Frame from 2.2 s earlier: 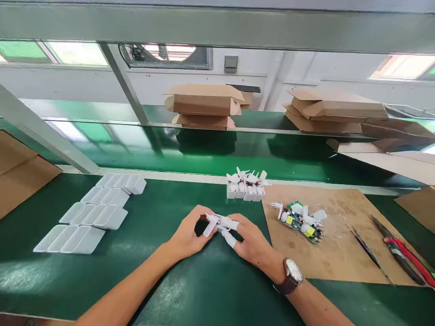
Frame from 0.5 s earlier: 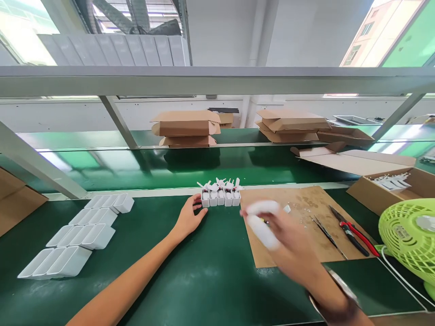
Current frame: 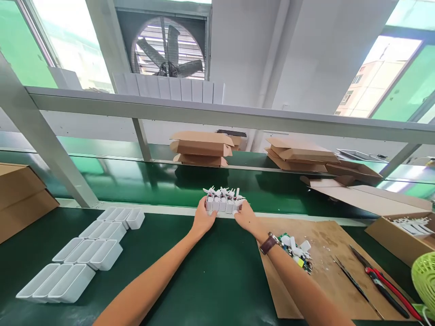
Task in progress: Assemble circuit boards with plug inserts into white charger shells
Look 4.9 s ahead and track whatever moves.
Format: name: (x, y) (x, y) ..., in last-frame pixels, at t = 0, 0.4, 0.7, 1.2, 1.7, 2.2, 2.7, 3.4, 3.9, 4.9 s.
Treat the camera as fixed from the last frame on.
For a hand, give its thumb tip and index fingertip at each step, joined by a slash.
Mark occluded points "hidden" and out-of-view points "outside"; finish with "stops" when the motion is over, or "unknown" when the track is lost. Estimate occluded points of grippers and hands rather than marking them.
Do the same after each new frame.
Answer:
white charger with plug insert: (209, 203) (181, 193) stops
row of white chargers: (226, 204) (193, 193) stops
white charger shell: (137, 218) (137, 218) (137, 218) (199, 237) (203, 250) (206, 252) (206, 253) (212, 257) (215, 258) (219, 254)
circuit board with plug insert: hidden hidden hidden (273, 245) (240, 251) (240, 254) (233, 244) (225, 257) (227, 258) (218, 249)
left hand: (215, 210)/(207, 196) (202, 217)/(199, 200) (145, 221)/(141, 217) (205, 243)/(199, 247) (207, 261)/(204, 260) (208, 267)/(207, 235) (210, 273)/(208, 235) (208, 264)/(217, 242) (212, 265)/(220, 245) (210, 261)/(215, 245)
right hand: (235, 212)/(234, 207) (233, 212)/(230, 202) (262, 221)/(261, 212) (287, 256)/(273, 248) (243, 250)/(233, 232) (248, 262)/(237, 244) (240, 254)/(238, 233) (240, 272)/(227, 250) (240, 273)/(227, 251) (235, 256)/(228, 243)

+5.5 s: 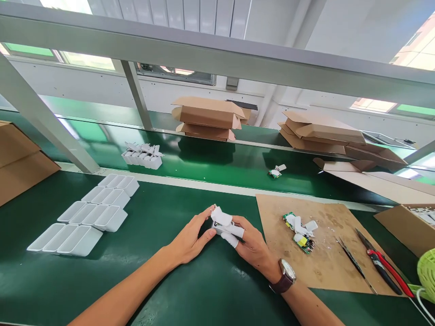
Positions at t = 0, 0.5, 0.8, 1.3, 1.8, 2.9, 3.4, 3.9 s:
white charger shell: (223, 226) (218, 229) (218, 229) (222, 228) (223, 226) (236, 201) stops
circuit board with plug insert: (221, 219) (218, 222) (217, 222) (225, 213) hidden (240, 193) (240, 193) hidden
white charger shell: (130, 186) (130, 186) (130, 186) (130, 186) (130, 186) (130, 186) (163, 210) (201, 222)
left hand: (212, 229)/(213, 207) (209, 224)/(214, 217) (210, 224)/(213, 216) (223, 244)/(214, 208) (221, 239)/(220, 213) (188, 204)/(189, 190) (162, 215)/(158, 220) (209, 239)/(202, 223)
right hand: (228, 235)/(221, 226) (224, 238)/(219, 228) (223, 237)/(217, 230) (231, 222)/(222, 220) (229, 223)/(221, 222) (222, 252)/(216, 255) (219, 247)/(213, 248) (232, 190)/(226, 186)

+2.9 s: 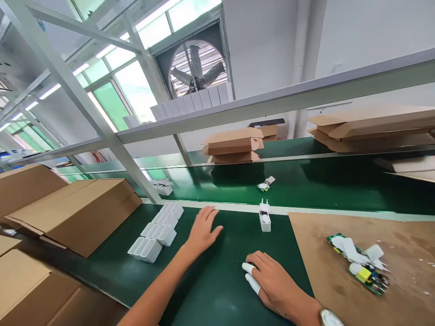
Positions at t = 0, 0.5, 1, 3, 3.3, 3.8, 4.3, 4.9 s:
white charger shell: (177, 211) (201, 230) (232, 243) (227, 234) (226, 234) (226, 235) (227, 236) (220, 229)
circuit board with plug insert: (265, 185) (265, 185) (265, 185) (265, 185) (265, 185) (265, 185) (265, 185) (229, 258)
left hand: (219, 224)/(218, 212) (198, 233)/(196, 238) (239, 259)/(232, 243) (229, 241)/(227, 232) (229, 241)/(227, 232) (229, 241)/(228, 232) (230, 242)/(228, 234) (224, 235)/(218, 219)
right hand: (254, 276)/(247, 278) (249, 268)/(243, 269) (257, 210)/(251, 206) unknown

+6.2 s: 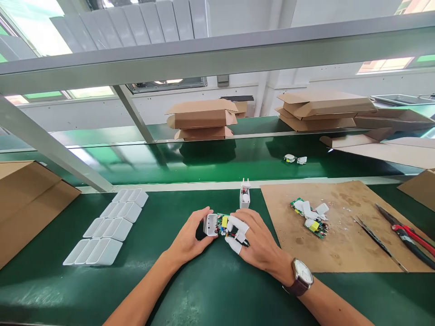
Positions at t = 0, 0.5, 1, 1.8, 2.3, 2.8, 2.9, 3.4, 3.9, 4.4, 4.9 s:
white charger shell: (211, 225) (212, 226) (213, 227) (213, 227) (213, 227) (214, 227) (214, 227) (216, 230) (223, 227) stops
circuit board with plug insert: (225, 225) (223, 226) (223, 227) (222, 227) (223, 227) (224, 226) (224, 227) (225, 228) (216, 220) (217, 225) (215, 225)
left hand: (212, 232)/(208, 208) (212, 232)/(214, 211) (214, 234)/(214, 213) (214, 234)/(215, 213) (214, 234)/(215, 214) (216, 234)/(215, 213) (216, 234)/(216, 213) (219, 238)/(218, 216) (215, 231)/(219, 217) (219, 241)/(211, 209) (210, 237)/(206, 215)
right hand: (234, 232)/(228, 219) (236, 239)/(225, 223) (236, 238)/(225, 221) (236, 239)/(225, 222) (236, 239)/(224, 223) (239, 238)/(226, 224) (239, 238)/(225, 224) (235, 239)/(224, 223) (228, 236)/(218, 225) (231, 236)/(221, 232) (226, 235)/(222, 228)

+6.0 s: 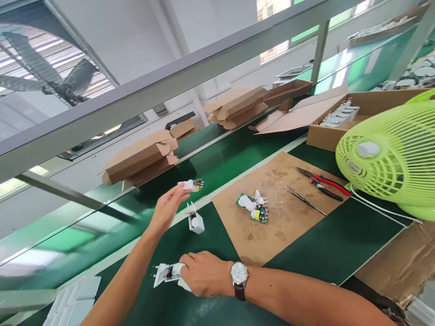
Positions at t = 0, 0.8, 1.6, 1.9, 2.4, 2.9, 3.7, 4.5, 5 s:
white charger shell: (174, 273) (175, 274) (163, 277) (168, 252) (183, 230) stops
circuit board with plug insert: (164, 273) (162, 277) (157, 263) (163, 244) (179, 222) stops
circuit board with plug insert: (192, 186) (235, 225) (235, 225) (235, 225) (235, 225) (224, 240) (203, 269) (204, 256) (171, 274)
white charger shell: (87, 290) (87, 290) (87, 290) (87, 290) (87, 290) (84, 293) (176, 266) (182, 271) (179, 270)
left hand: (182, 187)/(186, 185) (151, 269)/(168, 251) (179, 279)/(158, 262) (176, 257)/(163, 242) (187, 240)/(176, 225) (78, 295)/(73, 305) (178, 276)/(175, 274) (186, 286)/(170, 255) (181, 278)/(163, 258)
right hand: (185, 276)/(185, 273) (192, 275)/(183, 274) (173, 270)/(173, 263) (198, 234)/(194, 218) (198, 241)/(192, 218) (202, 224)/(196, 210) (200, 260)/(193, 260) (214, 255)/(199, 250) (192, 273)/(163, 268)

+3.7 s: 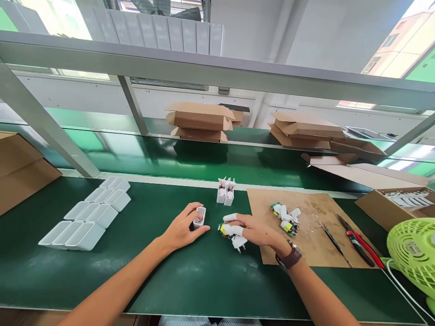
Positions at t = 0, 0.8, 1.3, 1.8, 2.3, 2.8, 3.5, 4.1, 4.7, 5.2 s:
circuit board with plug insert: (231, 233) (229, 225) (216, 219) (216, 218) (216, 218) (220, 224) (211, 225) (207, 224) (216, 212) (197, 191)
white charger shell: (199, 216) (201, 222) (205, 220) (206, 222) (206, 221) (215, 225) (216, 225) (214, 224) (216, 224) (199, 198)
left hand: (204, 224)/(201, 221) (205, 235)/(202, 206) (206, 227)/(206, 204) (206, 228)/(208, 205) (208, 228)/(208, 204) (209, 234)/(212, 206) (207, 224)/(209, 211) (203, 220)/(207, 218) (214, 234)/(213, 211) (203, 201)/(196, 184)
right hand: (232, 225)/(223, 222) (238, 229)/(227, 217) (226, 229)/(219, 211) (228, 229)/(219, 210) (228, 231)/(220, 209) (226, 225)/(218, 215) (220, 228)/(212, 221) (219, 228)/(215, 220) (220, 216)/(210, 219) (237, 205)/(237, 189)

